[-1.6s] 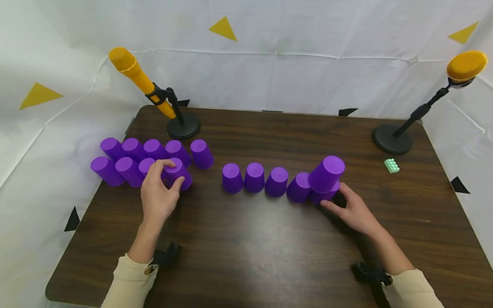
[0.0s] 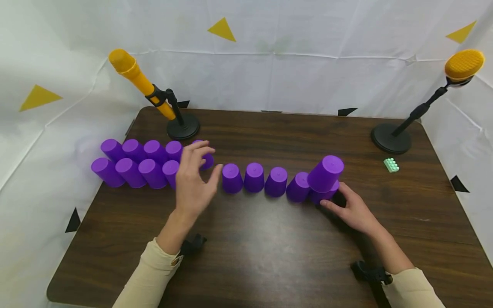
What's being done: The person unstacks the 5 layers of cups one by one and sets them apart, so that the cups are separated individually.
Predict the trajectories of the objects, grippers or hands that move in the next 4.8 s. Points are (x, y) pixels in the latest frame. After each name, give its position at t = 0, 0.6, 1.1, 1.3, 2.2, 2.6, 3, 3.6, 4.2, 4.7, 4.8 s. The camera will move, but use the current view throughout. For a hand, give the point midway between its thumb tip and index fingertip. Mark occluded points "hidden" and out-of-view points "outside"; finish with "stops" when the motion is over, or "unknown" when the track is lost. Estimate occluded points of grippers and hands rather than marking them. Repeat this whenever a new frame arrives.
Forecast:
purple plastic cup: (326, 174) (326, 174) (328, 174) (315, 178) (202, 175) stops
purple plastic cup: (232, 178) (232, 178) (232, 178) (232, 178) (232, 178) (232, 178) (232, 178) (232, 178) (231, 182) (161, 195) (138, 197)
left hand: (220, 157) (328, 175) (330, 175) (318, 179) (209, 173) (208, 171) (206, 171) (237, 177) (236, 179) (166, 191) (142, 190)

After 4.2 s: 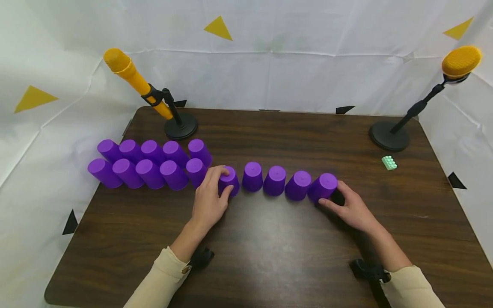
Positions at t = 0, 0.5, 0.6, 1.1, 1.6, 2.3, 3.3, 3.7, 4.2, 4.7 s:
purple plastic cup: (229, 181) (159, 196) (136, 198) (97, 197) (98, 197) (92, 195) stops
purple plastic cup: (253, 176) (253, 176) (253, 176) (253, 176) (253, 176) (253, 176) (253, 177) (215, 197) (132, 201) (122, 195)
left hand: (234, 179) (163, 191) (140, 191) (100, 190) (97, 191) (220, 184) (257, 175) (216, 191) (137, 196) (127, 190)

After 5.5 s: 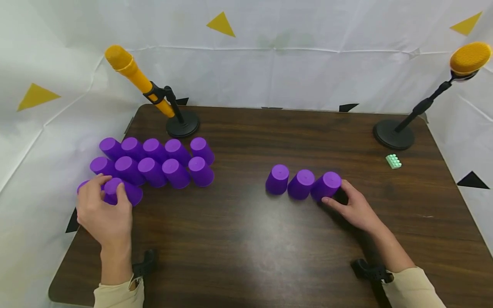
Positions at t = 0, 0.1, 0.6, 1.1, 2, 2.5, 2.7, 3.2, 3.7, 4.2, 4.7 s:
purple plastic cup: (277, 180) (277, 180) (277, 180) (277, 179) (181, 201) (149, 194) (149, 194) (147, 195) (139, 193) stops
left hand: (125, 178) (140, 175) (261, 186) (283, 179) (185, 195) (154, 190) (152, 189) (147, 187) (235, 188) (305, 185) (306, 185)

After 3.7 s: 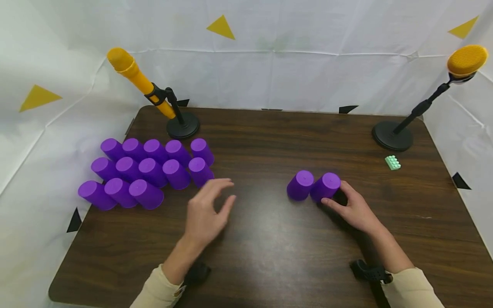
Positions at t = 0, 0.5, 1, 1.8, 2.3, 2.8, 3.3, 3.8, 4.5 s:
purple plastic cup: (300, 185) (302, 185) (299, 187) (187, 193) (171, 195) stops
purple plastic cup: (326, 187) (326, 187) (326, 187) (326, 187) (326, 187) (325, 187) (311, 185) (239, 193) (201, 195)
left hand: (235, 188) (305, 186) (305, 186) (194, 189) (177, 192) stops
right hand: (324, 190) (324, 189) (324, 190) (325, 189) (325, 189) (325, 189) (310, 188) (241, 194) (207, 194)

